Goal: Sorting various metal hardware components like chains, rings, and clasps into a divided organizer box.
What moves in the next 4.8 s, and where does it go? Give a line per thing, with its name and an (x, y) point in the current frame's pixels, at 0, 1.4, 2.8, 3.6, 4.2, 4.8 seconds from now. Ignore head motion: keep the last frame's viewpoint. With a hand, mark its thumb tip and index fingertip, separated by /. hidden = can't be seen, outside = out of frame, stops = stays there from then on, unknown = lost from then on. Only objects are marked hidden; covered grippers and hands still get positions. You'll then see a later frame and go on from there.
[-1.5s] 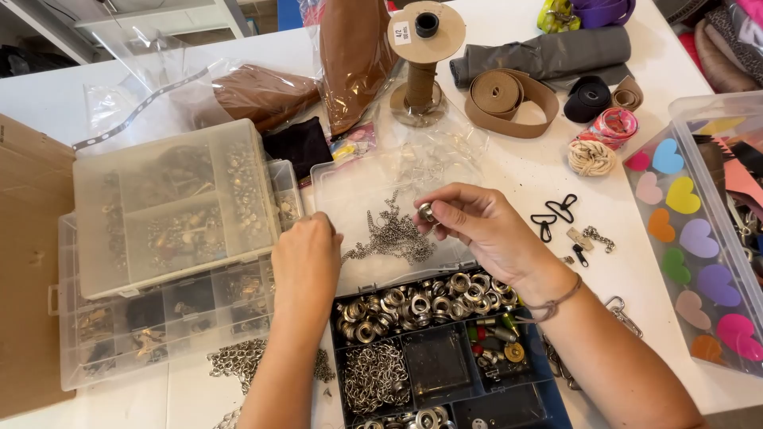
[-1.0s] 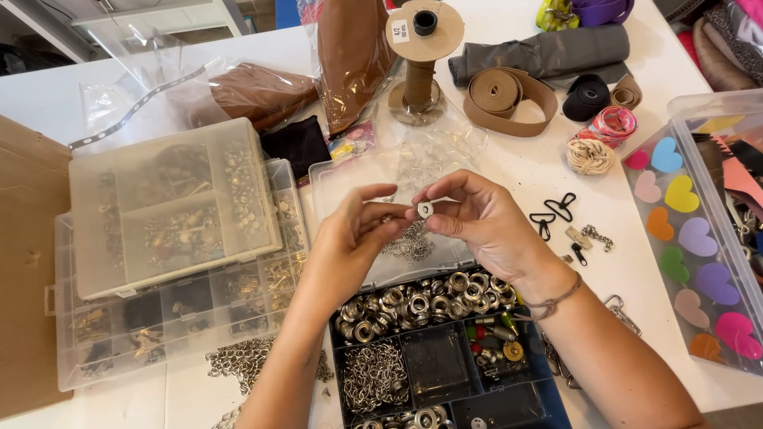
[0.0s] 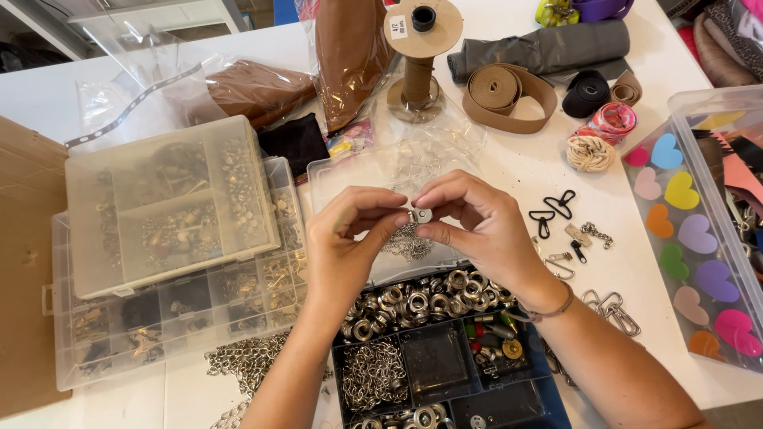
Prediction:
round silver magnetic snap: (421, 216) (425, 213) (376, 205) (340, 221) (319, 218) hidden
thin tangled silver chain: (408, 242) (408, 242) (402, 232) (407, 217) (407, 213) (415, 230)
left hand: (407, 215)/(401, 199) (414, 220)/(412, 204) (371, 206)/(384, 196) (373, 217)/(372, 227) (337, 213)/(331, 237) (371, 230)/(368, 221)
right hand: (412, 232)/(419, 204) (423, 227)/(422, 201) (431, 228)/(420, 221) (463, 191)/(452, 181) (497, 161)/(486, 154) (468, 197)/(467, 185)

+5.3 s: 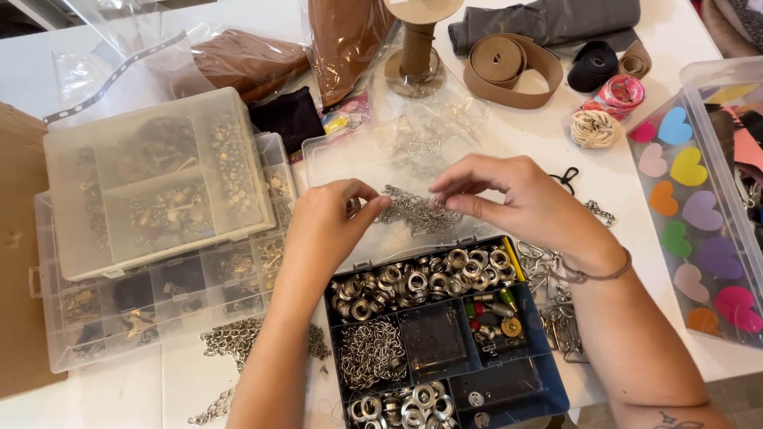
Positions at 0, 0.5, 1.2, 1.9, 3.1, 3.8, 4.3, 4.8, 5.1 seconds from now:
round silver magnetic snap: hidden (427, 236) (474, 344) (466, 363) (470, 382) (496, 399) (565, 410) (543, 399) (522, 420)
flat silver snap disc: hidden hidden (642, 330) (642, 330) (642, 330) (642, 330) (640, 328) (666, 398) outside
left hand: (383, 201)/(376, 202) (423, 240)/(465, 214) (473, 352)/(494, 322) (464, 378)/(480, 338) (474, 404)/(466, 359) (496, 415)/(500, 385) (560, 424)/(569, 396) (541, 415)/(544, 384) outside/(523, 412)
right hand: (446, 203)/(431, 188) (544, 203)/(539, 186) (509, 410)/(487, 404) outside/(489, 421) (517, 423)/(512, 385) (640, 333)/(645, 307) (633, 325)/(635, 321) (653, 394)/(642, 381) outside/(569, 412)

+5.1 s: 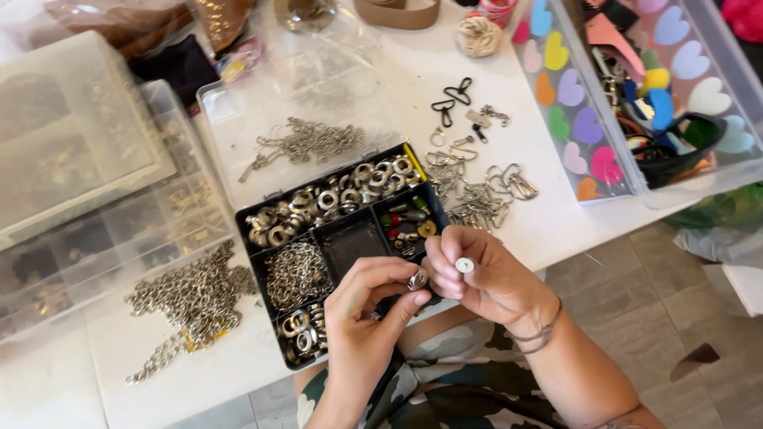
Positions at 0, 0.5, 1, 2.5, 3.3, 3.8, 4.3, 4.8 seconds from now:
round silver magnetic snap: (417, 280) (388, 285) (393, 291) (375, 271) (375, 276) (370, 281) stops
flat silver snap disc: (465, 265) (390, 283) (396, 291) hidden hidden hidden hidden hidden
left hand: (426, 294)/(417, 272) (407, 299)/(382, 277) (399, 309)/(389, 278) (373, 279)/(384, 255) (368, 283)/(388, 260) (361, 277)/(387, 279) (362, 270)/(386, 274) (361, 264)/(379, 269)
right hand: (463, 270)/(456, 264) (399, 280)/(398, 270) (404, 296)/(404, 277) (378, 288)/(392, 269) (379, 286)/(380, 266) (380, 273)/(355, 267) (378, 290)/(368, 279) (373, 283)/(365, 268)

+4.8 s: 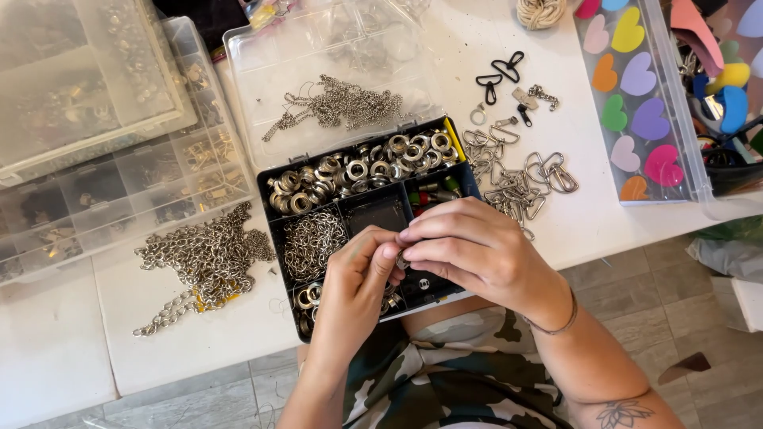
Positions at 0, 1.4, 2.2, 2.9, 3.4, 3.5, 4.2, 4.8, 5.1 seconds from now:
round silver magnetic snap: (403, 260) (407, 264) (391, 248) (386, 247) (400, 240) (400, 246) (412, 246) (430, 233) (433, 235)
flat silver snap disc: hidden hidden hidden hidden (395, 241) (395, 246) (383, 254) (370, 231) (368, 229)
left hand: (396, 245)/(411, 251) (396, 255)/(414, 257) (386, 248)/(398, 236) (393, 250)/(402, 249) (382, 243)/(391, 250) (383, 246)/(391, 250) (372, 247)/(365, 261) (351, 239)/(353, 234) (365, 233)/(362, 208)
right hand: (410, 266)/(403, 249) (409, 268)/(407, 256) (401, 267)/(397, 240) (397, 253)/(407, 246) (413, 234)/(420, 233) (412, 239)/(419, 238) (417, 245)/(420, 250) (433, 234)/(438, 240) (434, 236)/(438, 242)

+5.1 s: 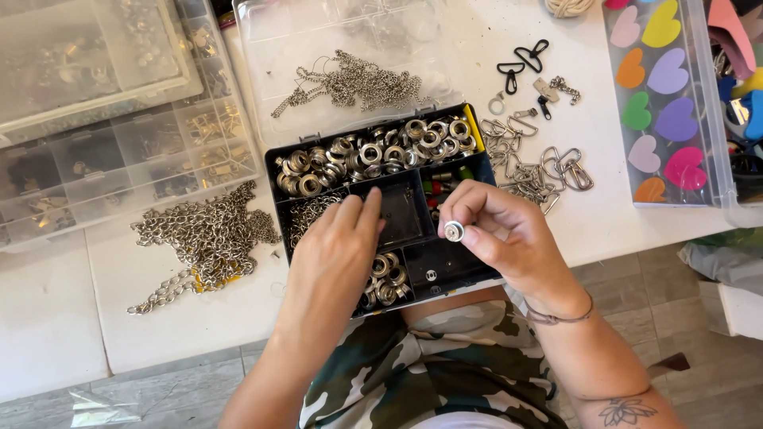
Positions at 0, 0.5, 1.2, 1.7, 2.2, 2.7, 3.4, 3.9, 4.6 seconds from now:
round silver magnetic snap: (453, 230) (435, 237) (409, 238) (408, 241) (424, 247) hidden hidden hidden hidden
left hand: (377, 223)/(375, 197) (388, 250)/(389, 243) (396, 239)/(395, 224) (397, 240)/(389, 225) (400, 252)/(397, 205) (373, 235)/(368, 199) (298, 349)/(276, 354) (372, 217)/(375, 205) (371, 216)/(381, 239)
right hand: (456, 231)/(458, 237) (441, 234)/(445, 240) (418, 233)/(422, 230) (417, 239)/(423, 232) (421, 254)/(419, 228) (434, 226)/(433, 207) (411, 343)/(411, 348) (400, 299)/(397, 297) (420, 369)/(421, 354)

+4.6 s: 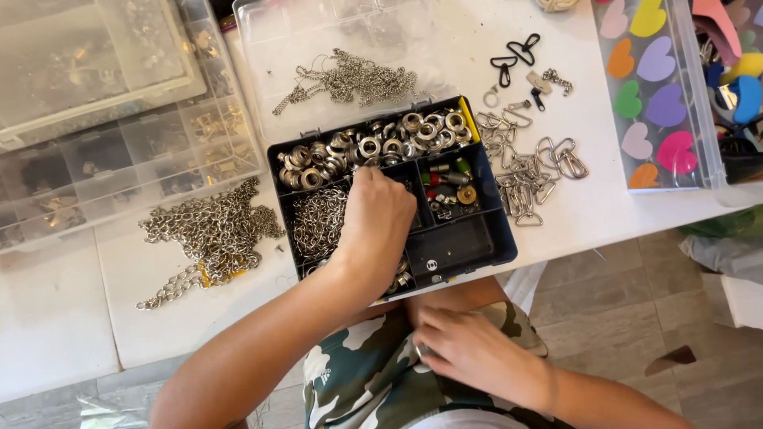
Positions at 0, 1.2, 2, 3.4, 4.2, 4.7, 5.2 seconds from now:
thick silver link chain: (210, 232) (210, 232) (210, 232) (200, 250) (180, 136) (294, 76) (417, 63)
left hand: (372, 209)/(382, 231) (248, 215)/(238, 212) (235, 268)/(224, 275) (183, 284)/(197, 285) (142, 234)/(157, 224) (231, 183)/(270, 157) (300, 212)/(316, 207)
right hand: (424, 358)/(424, 344) (447, 146)/(449, 134) (358, 117)/(356, 99) (212, 221)/(202, 218) (124, 52)/(136, 83) unknown

